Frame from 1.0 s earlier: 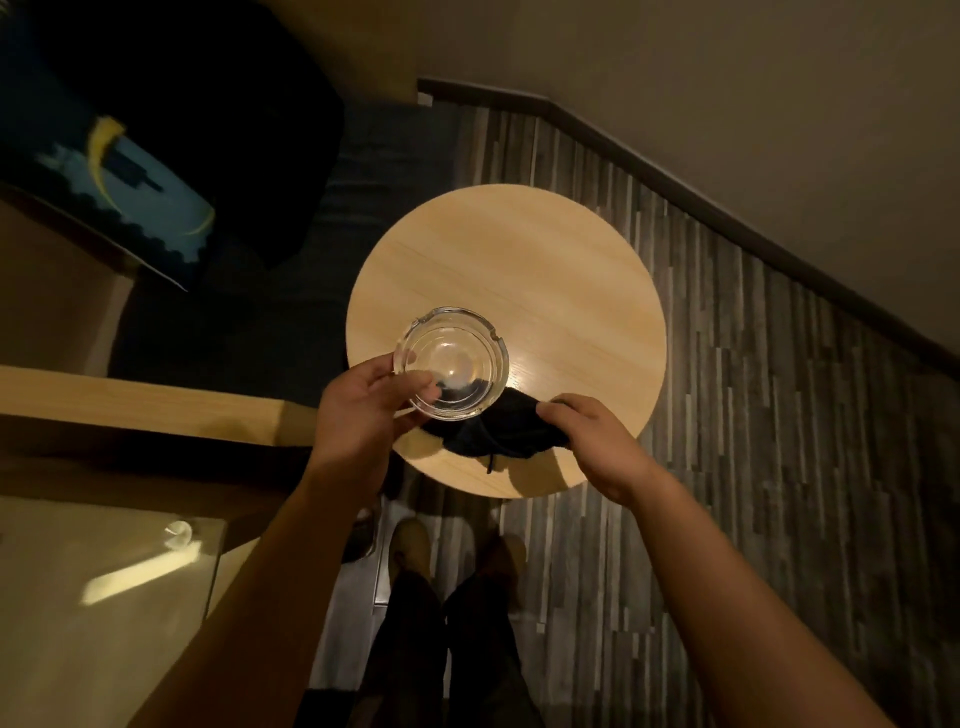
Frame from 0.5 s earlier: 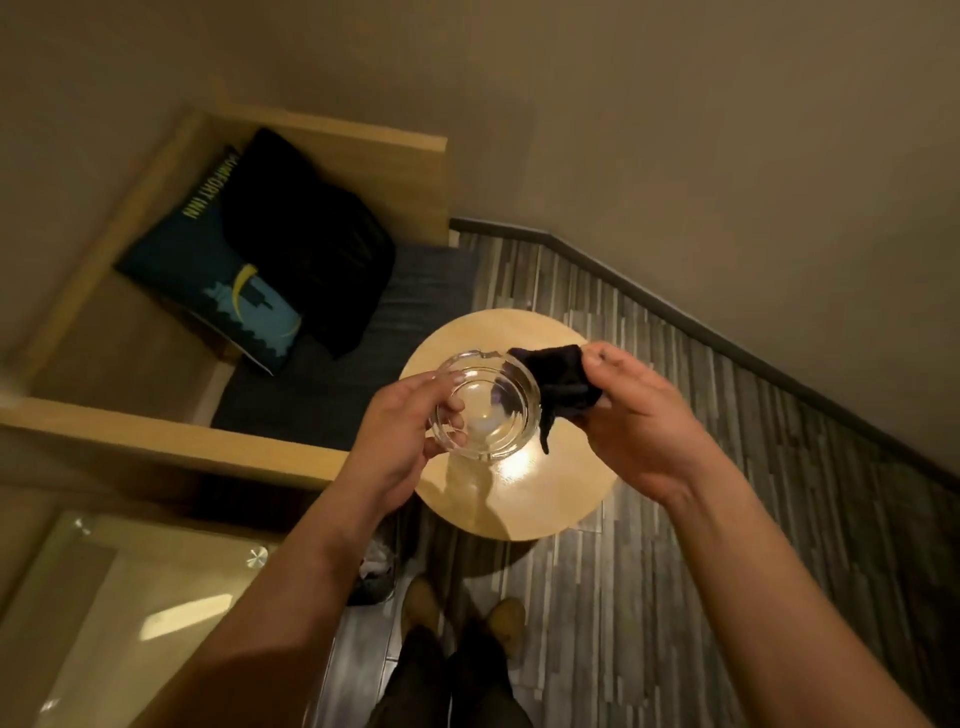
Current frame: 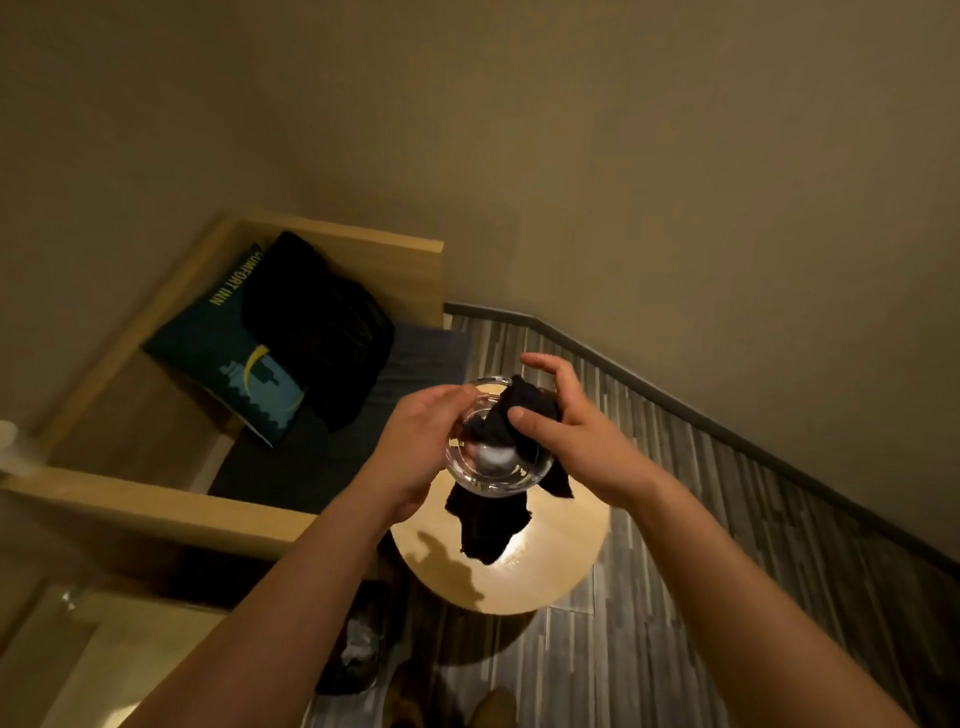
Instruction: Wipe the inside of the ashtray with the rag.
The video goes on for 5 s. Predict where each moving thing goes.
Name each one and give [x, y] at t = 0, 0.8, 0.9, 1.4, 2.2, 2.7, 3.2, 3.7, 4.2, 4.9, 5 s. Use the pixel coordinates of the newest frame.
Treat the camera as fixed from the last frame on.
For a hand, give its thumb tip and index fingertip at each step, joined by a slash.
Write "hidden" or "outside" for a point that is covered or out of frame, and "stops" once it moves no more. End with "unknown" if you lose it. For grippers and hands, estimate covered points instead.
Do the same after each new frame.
clear glass ashtray: [498, 438] [487, 445] [474, 431] [496, 442] [501, 474] [504, 462] [502, 458] [519, 454] [509, 475] [505, 478] [506, 484]
black rag: [510, 468] [506, 476] [511, 470] [510, 484] [532, 525] [517, 547] [535, 520] [523, 483] [512, 494] [507, 504] [508, 512]
left hand: [470, 387]/[497, 402] [432, 418]/[460, 431] [424, 411]/[450, 425] [449, 412]/[475, 423] [479, 398]/[498, 439] [464, 420]/[488, 452] [468, 408]/[492, 435] [481, 415]/[510, 416] [470, 431]/[496, 441] [464, 433]/[491, 445] [466, 443]/[497, 456]
right hand: [509, 411]/[515, 365] [526, 408]/[506, 390] [527, 411]/[508, 385] [534, 397]/[505, 421] [534, 427]/[511, 457] [552, 451]/[522, 470] [551, 447]/[530, 465] [501, 466]/[492, 447] [516, 549]/[478, 495] [486, 574]/[491, 497] [485, 586]/[479, 510]

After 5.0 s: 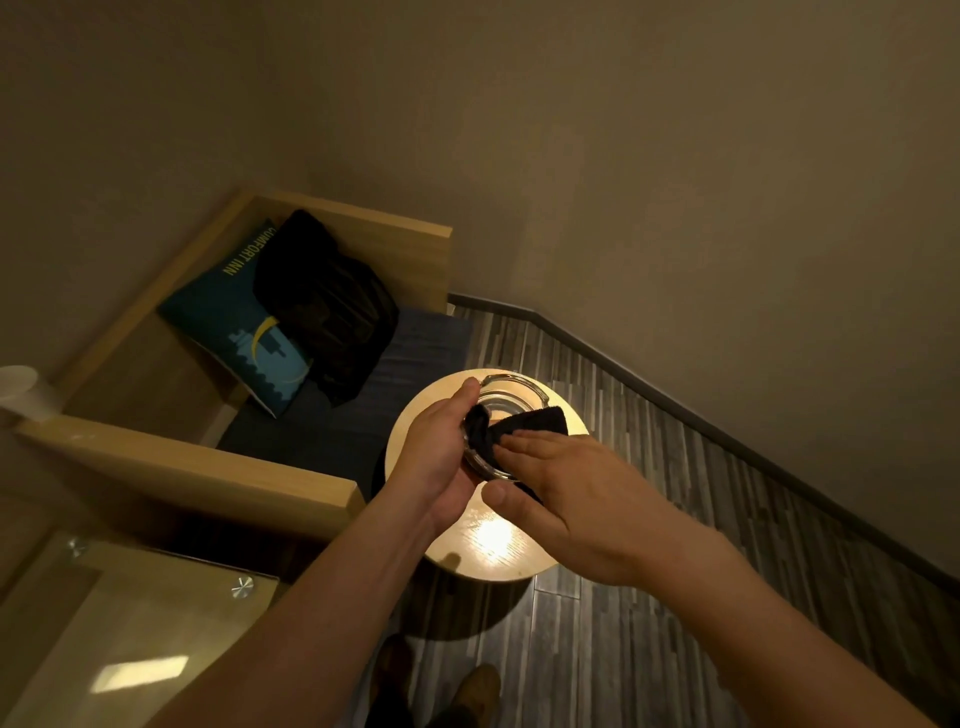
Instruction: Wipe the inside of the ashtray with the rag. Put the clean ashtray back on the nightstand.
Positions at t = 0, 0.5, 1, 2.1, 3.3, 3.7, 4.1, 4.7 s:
clear glass ashtray: [507, 425] [498, 414] [503, 426] [408, 476] [350, 477] [198, 566] outside outside
black rag: [511, 426] [499, 412] [513, 475] [476, 484] [452, 518] [452, 518] hidden hidden
left hand: [473, 385]/[500, 401] [458, 381]/[488, 390] [467, 388]/[494, 404] [377, 458]/[402, 468] [306, 474]/[337, 478] [162, 619]/[190, 589] outside outside
right hand: [489, 484]/[483, 442] [488, 434]/[488, 430] [512, 469]/[501, 459] [470, 513]/[464, 489] [398, 459]/[380, 468] [257, 516]/[247, 531] outside outside

